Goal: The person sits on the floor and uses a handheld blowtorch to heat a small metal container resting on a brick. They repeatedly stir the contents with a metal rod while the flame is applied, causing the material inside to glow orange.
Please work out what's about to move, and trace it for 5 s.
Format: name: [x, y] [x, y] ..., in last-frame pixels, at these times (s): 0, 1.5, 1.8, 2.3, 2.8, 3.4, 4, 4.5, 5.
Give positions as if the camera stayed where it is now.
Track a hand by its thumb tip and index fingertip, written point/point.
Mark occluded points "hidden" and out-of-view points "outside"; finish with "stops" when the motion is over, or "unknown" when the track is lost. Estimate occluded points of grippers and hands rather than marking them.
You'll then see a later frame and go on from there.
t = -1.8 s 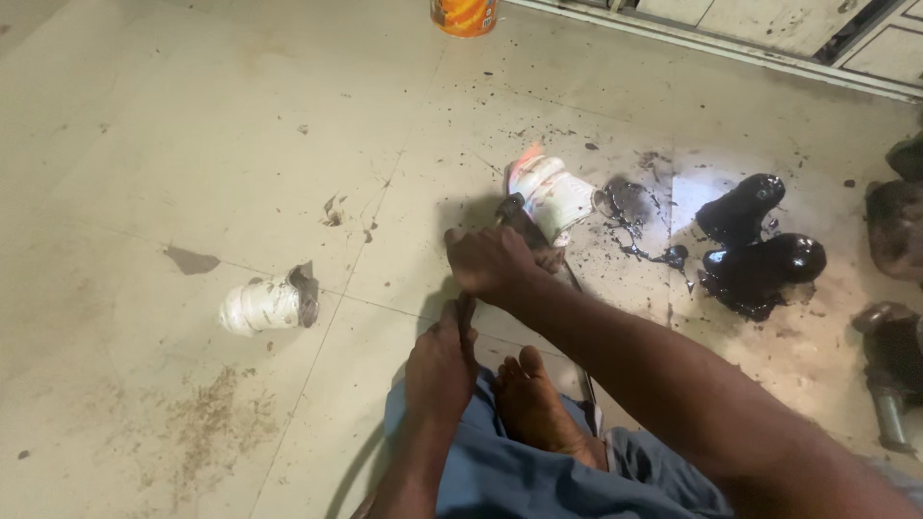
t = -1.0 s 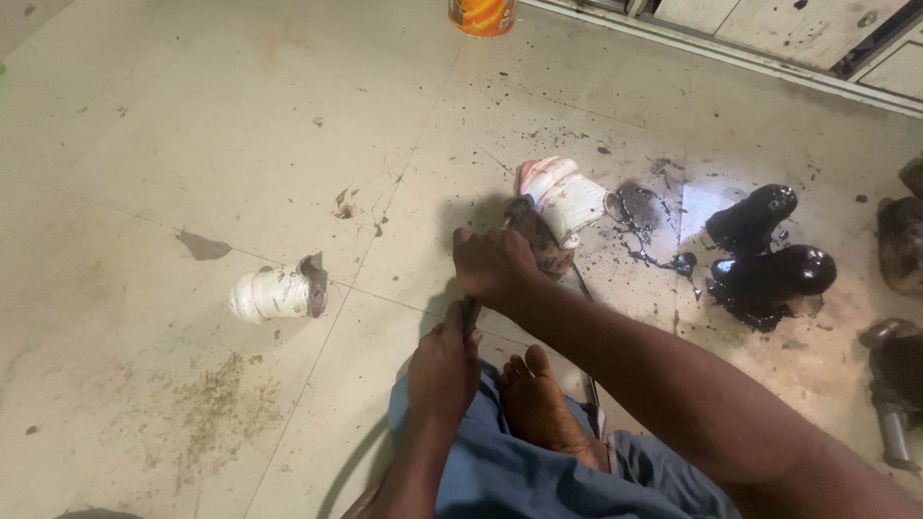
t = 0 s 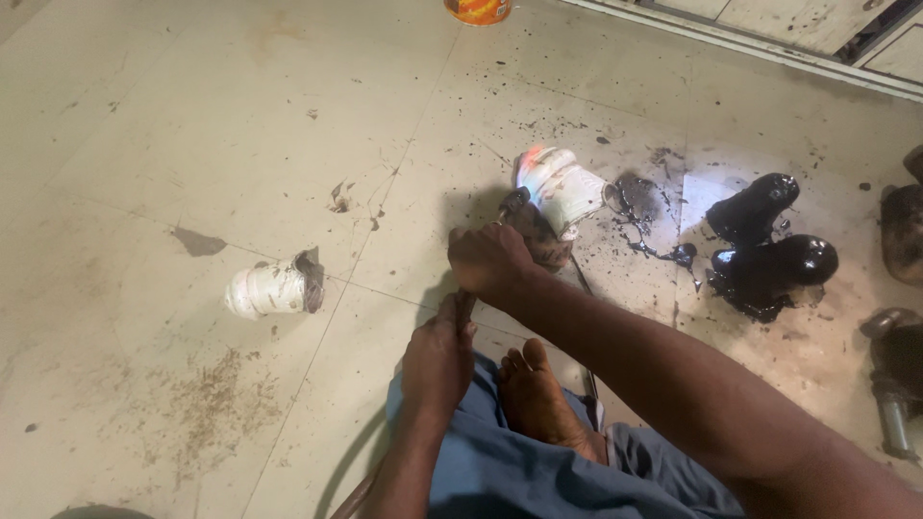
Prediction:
brass blowtorch with dark handle: [467, 296] [512, 234] [506, 233] [471, 257] [463, 263] [495, 235] [468, 265] [495, 237] [461, 259]
left hand: [473, 325]/[463, 297] [506, 286]/[489, 263] [498, 288]/[487, 267] [464, 311]/[453, 290] [455, 315]/[443, 285] [485, 291]/[474, 266] [457, 319]/[446, 296] [484, 297]/[471, 269] [453, 314]/[441, 293]
right hand: [464, 269]/[472, 254] [660, 407]/[677, 387] [665, 406]/[681, 386] [663, 406]/[678, 388] stops

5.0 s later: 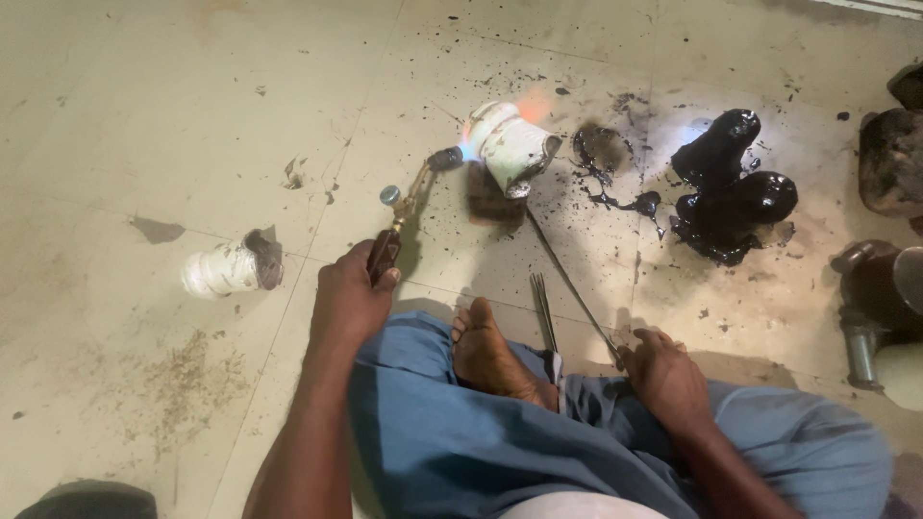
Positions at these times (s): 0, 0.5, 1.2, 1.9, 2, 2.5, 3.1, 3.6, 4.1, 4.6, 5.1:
brass blowtorch with dark handle: [401, 216] [418, 199] [425, 240] [463, 271] [486, 272] [482, 281] [514, 275] [480, 289] [471, 265] [471, 281] [472, 278]
left hand: [397, 272]/[384, 253] [412, 259]/[397, 233] [414, 297]/[399, 258] [448, 340]/[433, 294] [468, 343]/[449, 304] [458, 361]/[443, 313] [486, 352]/[477, 311] [452, 366]/[441, 318] [464, 336]/[436, 293] [453, 357]/[434, 313] [457, 356]/[433, 310]

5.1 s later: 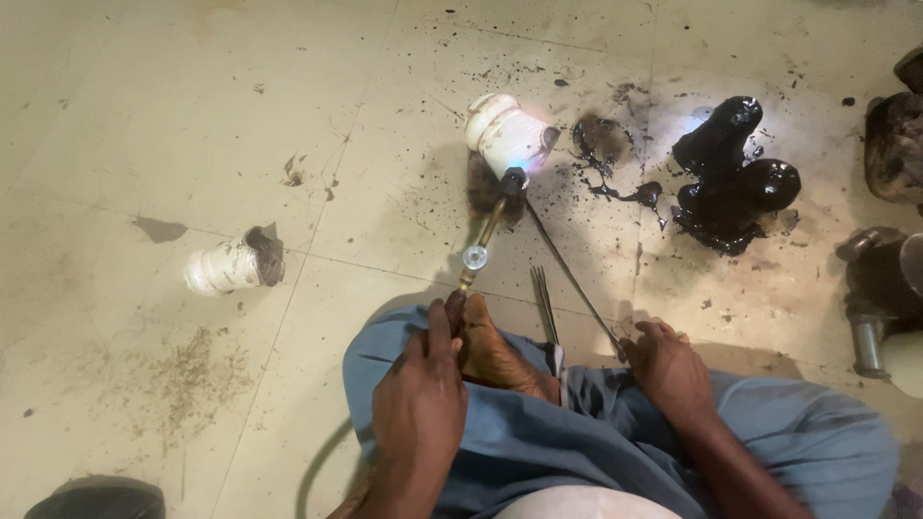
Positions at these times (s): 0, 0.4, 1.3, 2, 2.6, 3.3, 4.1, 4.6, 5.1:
brass blowtorch with dark handle: [470, 271] [454, 235] [501, 265] [491, 277] [482, 284] [436, 231] [465, 274] [471, 271] [479, 271]
left hand: [455, 349]/[432, 303] [456, 323]/[420, 263] [475, 342]/[466, 295] [469, 354]/[455, 306] [457, 378]/[443, 316] [434, 305]/[408, 260] [448, 341]/[430, 305] [454, 338]/[438, 298] [460, 340]/[442, 300]

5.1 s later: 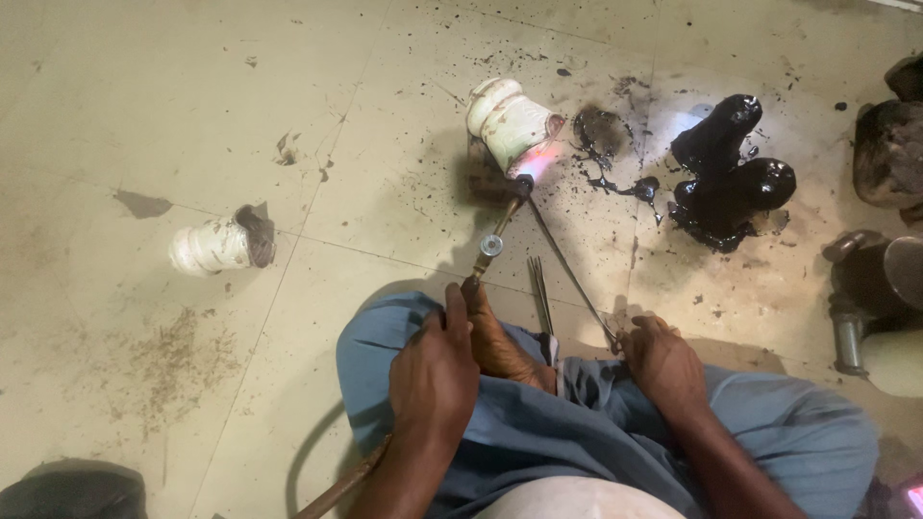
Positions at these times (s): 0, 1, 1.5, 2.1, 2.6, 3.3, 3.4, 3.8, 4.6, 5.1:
brass blowtorch with dark handle: [483, 259] [422, 201] [450, 250] [581, 248] [604, 260] [558, 256] [465, 247] [423, 228] [345, 191] [354, 184]
left hand: [461, 330]/[444, 288] [419, 266]/[397, 229] [430, 330]/[409, 287] [545, 335]/[539, 279] [571, 332]/[559, 292] [508, 317]/[510, 290] [420, 325]/[421, 275] unknown
right hand: [622, 336]/[638, 322] [622, 339]/[636, 325] [582, 315]/[595, 279] [580, 254]/[594, 240] [597, 263]/[635, 243] [620, 300]/[629, 310] [642, 326]/[654, 312] [630, 292]/[645, 275] [625, 322]/[642, 320] [631, 366]/[647, 375]

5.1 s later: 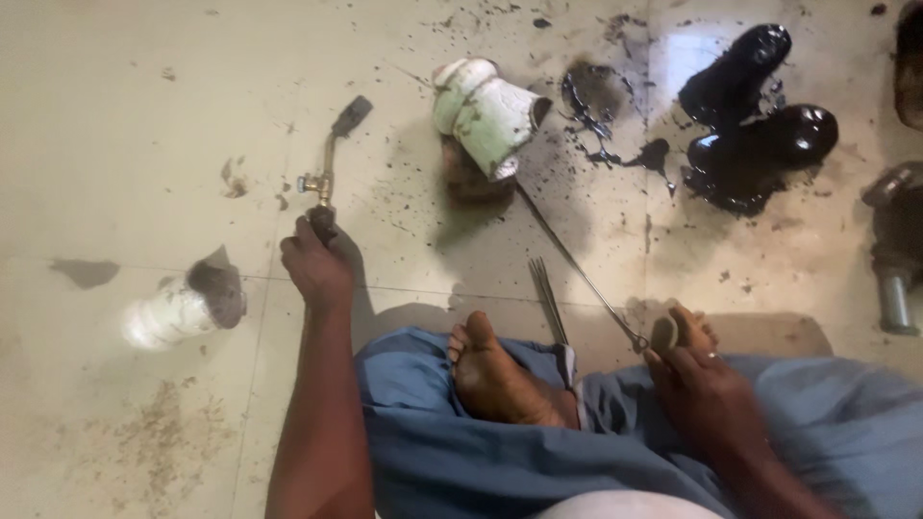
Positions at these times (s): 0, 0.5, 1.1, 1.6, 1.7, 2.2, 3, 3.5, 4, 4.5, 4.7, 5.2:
white ridged metal container: [489, 115] [489, 115] [489, 115] [489, 115] [489, 115] [459, 119] [439, 105] [442, 111] [461, 123] [457, 126] [460, 125] [464, 119]
thin metal tongs: [549, 301] [549, 301] [525, 242] [508, 222] [507, 220] [469, 185] [465, 123] [421, 171] [457, 203] [471, 214] [478, 211] [532, 227]
left hand: [334, 246]/[300, 219] [367, 334]/[337, 304] [371, 339]/[354, 334] [367, 338]/[355, 338] [368, 339]/[355, 339] [365, 340]/[356, 346] [364, 340]/[355, 349] [362, 336]/[354, 343] [363, 332]/[356, 341] [366, 327]/[354, 336] [366, 326]/[354, 335] [366, 321]/[350, 324]
right hand: [651, 364]/[670, 370] [554, 321]/[558, 302] [553, 282]/[549, 263] [534, 246]/[531, 238] [533, 244]/[531, 235] [507, 213]/[501, 212] [519, 145]/[509, 154] [473, 189]/[476, 196] [484, 219]/[486, 222] [488, 239]/[492, 235] [491, 240]/[493, 237] [533, 267]/[532, 254]

